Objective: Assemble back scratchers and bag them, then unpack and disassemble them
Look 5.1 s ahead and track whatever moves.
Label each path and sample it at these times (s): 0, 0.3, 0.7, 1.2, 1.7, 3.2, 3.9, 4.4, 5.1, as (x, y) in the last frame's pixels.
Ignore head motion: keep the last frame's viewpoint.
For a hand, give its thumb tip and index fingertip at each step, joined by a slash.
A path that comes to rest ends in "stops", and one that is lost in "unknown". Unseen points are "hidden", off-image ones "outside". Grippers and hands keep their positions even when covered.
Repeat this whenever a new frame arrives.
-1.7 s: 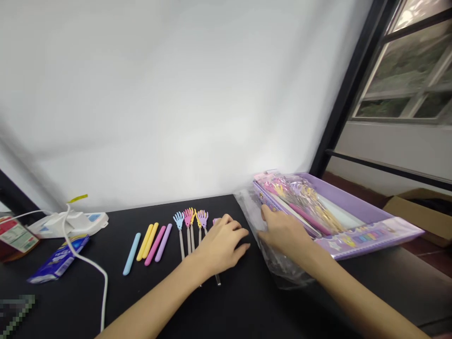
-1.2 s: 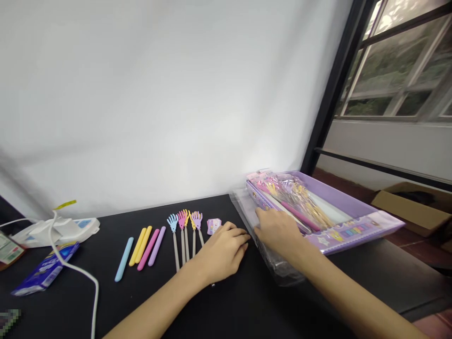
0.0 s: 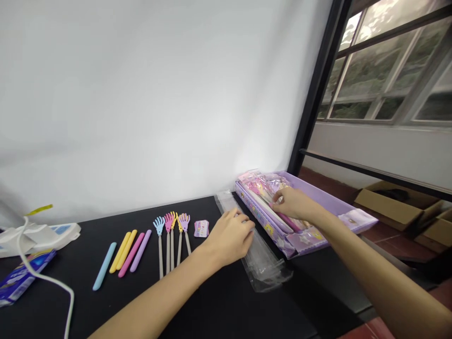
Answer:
pink-claw metal scratcher shaft: hidden (254, 180) (174, 203) (159, 219) (173, 223) (193, 191) (213, 188) (194, 200) (233, 194)
pink scratcher handle: (290, 222) (278, 208) (210, 223) (195, 233) (201, 237) (204, 214) (219, 209) (207, 219) (250, 207)
clear plastic sleeve: hidden (264, 192) (186, 209) (178, 222) (181, 224) (156, 296) (121, 304) (133, 310) (248, 239)
pink paper label: hidden (242, 159) (139, 186) (122, 207) (128, 206) (184, 227) (204, 219) (197, 231) hidden
left hand: (254, 233)/(255, 232) (255, 217)/(257, 215) (202, 206)/(200, 201) (158, 210)/(155, 206) (160, 210)/(159, 212) (181, 232)/(190, 223) (153, 210)/(157, 213) (159, 214)/(159, 217) (223, 227)/(226, 223)
right hand: (274, 204)/(275, 203) (266, 190)/(267, 195) (222, 210)/(224, 212) (205, 237)/(217, 229) (201, 239)/(211, 233) (189, 216)/(193, 213) (205, 213)/(211, 215) (196, 222)/(205, 228) (251, 215)/(250, 214)

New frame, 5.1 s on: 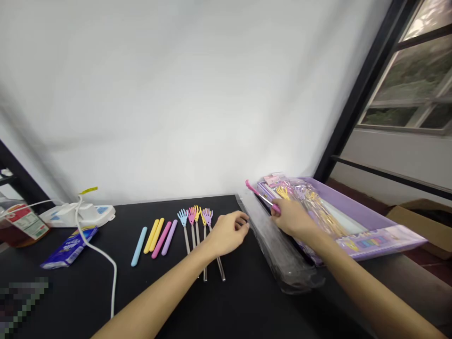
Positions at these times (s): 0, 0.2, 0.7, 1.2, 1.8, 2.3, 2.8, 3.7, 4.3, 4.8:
pink-claw metal scratcher shaft: (258, 194) (256, 197) (241, 199) (253, 208) (210, 235) (202, 240) hidden hidden hidden hidden
pink scratcher handle: (276, 208) (275, 213) (217, 216) (163, 206) (173, 236) hidden hidden (172, 236) stops
pile of clear plastic sleeves: (280, 252) (280, 252) (280, 252) (280, 252) (280, 252) (280, 252) (280, 252) (274, 234) (272, 225) (282, 230)
left hand: (250, 224)/(252, 221) (258, 230)/(261, 226) (220, 218)/(223, 224) (165, 211)/(165, 219) (171, 236)/(175, 234) (189, 235)/(185, 241) (204, 236)/(202, 236) (266, 254)/(264, 236) (258, 233)/(268, 218) (283, 228)/(290, 219)
right hand: (276, 216)/(276, 215) (270, 217)/(272, 214) (234, 191)/(238, 193) (262, 178)/(261, 187) (201, 210)/(202, 216) (199, 217)/(202, 215) (238, 229)/(238, 234) unknown

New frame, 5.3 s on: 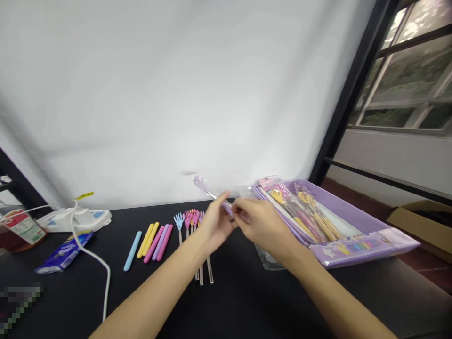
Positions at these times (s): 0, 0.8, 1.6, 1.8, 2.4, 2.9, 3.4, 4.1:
purple-claw metal scratcher shaft: (206, 189) (162, 208) (215, 170) (233, 175) (218, 187) (220, 192) (221, 185) (249, 183)
purple scratcher handle: (228, 208) (196, 221) (242, 208) (231, 226) (232, 218) (235, 215) (240, 215) (268, 204)
clear plastic sleeve: (216, 195) (171, 209) (176, 209) (195, 249) (156, 297) (168, 282) (227, 228) (264, 232)
pink paper label: (189, 173) (123, 187) (148, 196) (184, 199) (211, 229) (218, 226) hidden hidden
left hand: (231, 194)/(233, 200) (163, 199)/(169, 194) (168, 208)/(163, 198) (190, 212)/(192, 207) (208, 232)/(217, 230) (192, 212)/(194, 207) (202, 193)/(201, 187) (259, 236)/(254, 217)
right hand: (237, 213)/(234, 216) (203, 230)/(207, 229) (237, 210)/(228, 192) (228, 215)/(219, 202) (212, 219)/(219, 223) (220, 223)/(230, 231) (227, 220)/(235, 219) (262, 207)/(262, 204)

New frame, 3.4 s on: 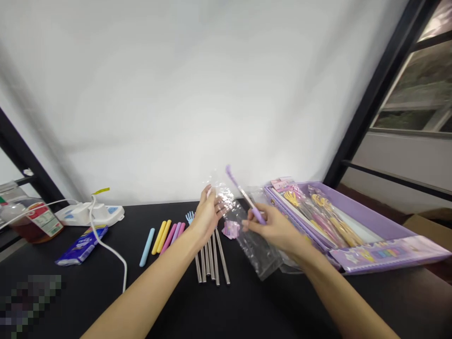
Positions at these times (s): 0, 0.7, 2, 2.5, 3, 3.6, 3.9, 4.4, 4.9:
purple-claw metal scratcher shaft: (237, 185) (265, 184) (254, 202) (246, 194) (248, 213) (225, 220) (224, 238) (225, 244) hidden
purple scratcher handle: (258, 216) (285, 206) (231, 217) (214, 216) (182, 212) (178, 237) (178, 241) (183, 228) (180, 237)
clear plastic sleeve: (244, 229) (280, 235) hidden hidden hidden hidden hidden hidden hidden
left hand: (217, 193)/(215, 186) (275, 238)/(268, 219) (229, 222)/(228, 230) (215, 216)/(205, 235) (184, 214)/(184, 223) (181, 231)/(173, 241) (184, 236)/(173, 242) (181, 232)/(176, 240) (255, 225)/(253, 230)
right hand: (245, 221)/(252, 220) (278, 209)/(278, 206) (264, 181)/(260, 199) (245, 174)/(250, 195) (253, 175)/(251, 187) (220, 201)/(220, 213) (208, 213)/(214, 219) (215, 221)/(212, 220) (280, 205)/(278, 209)

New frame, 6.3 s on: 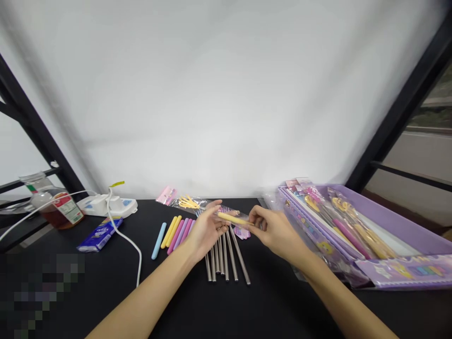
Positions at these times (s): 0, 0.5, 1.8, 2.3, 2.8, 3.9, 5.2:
yellow-claw metal scratcher shaft: (196, 205) (212, 211) (285, 177) (239, 201) (294, 172) (303, 181) (262, 190)
yellow scratcher handle: (233, 219) (240, 225) (290, 222) (256, 219) (309, 197) (327, 205) (213, 224)
clear plastic sleeve: (210, 208) (203, 203) (193, 284) (209, 270) (299, 227) (303, 231) hidden
pink paper label: (167, 195) (165, 187) (264, 208) (241, 227) hidden hidden hidden
pile of clear plastic sleeves: (300, 240) (300, 240) (300, 240) (300, 240) (300, 240) (308, 249) (296, 239)
left hand: (222, 205)/(221, 200) (198, 190)/(208, 196) (234, 220)/(236, 213) (211, 207)/(207, 201) (264, 208)/(264, 204) (311, 240)/(298, 223) (210, 230)/(196, 247)
right hand: (245, 224)/(250, 225) (245, 227)/(240, 218) (265, 205)/(271, 212) (245, 221)/(255, 228) (290, 203)/(294, 195) (306, 200)/(308, 205) (280, 164)/(287, 184)

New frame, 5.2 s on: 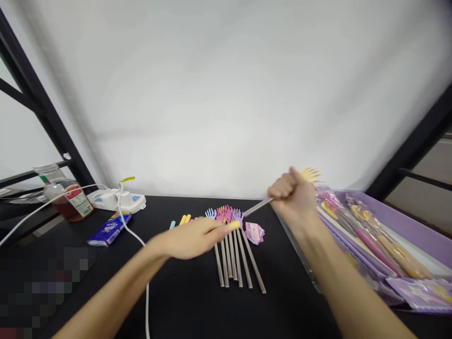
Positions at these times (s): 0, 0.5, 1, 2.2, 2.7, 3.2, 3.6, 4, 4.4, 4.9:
yellow-claw metal scratcher shaft: (281, 193) (280, 228) (254, 242) (238, 236) stops
yellow scratcher handle: (230, 227) (209, 217) (203, 240) (206, 232) stops
bagged pink back scratcher: (367, 237) (367, 237) (367, 237) (367, 237) (367, 237) (367, 237) (367, 237) (367, 237) (358, 226) (343, 199)
left hand: (226, 233)/(210, 250) (216, 220)/(205, 234) (208, 227)/(211, 217) (253, 260)/(254, 252) (253, 260)/(253, 253) (252, 260)/(255, 250) (254, 248)/(253, 235) (257, 245)/(258, 235) (333, 247)/(331, 235) (374, 240)/(364, 227)
right hand: (301, 166)/(310, 188) (278, 205)/(277, 226) (237, 215)/(237, 214) (255, 239)/(251, 231) (257, 238)/(257, 233) (259, 243)/(251, 229) (272, 238)/(269, 234) (273, 233)/(268, 232) (346, 217)/(341, 215) (356, 221)/(361, 227)

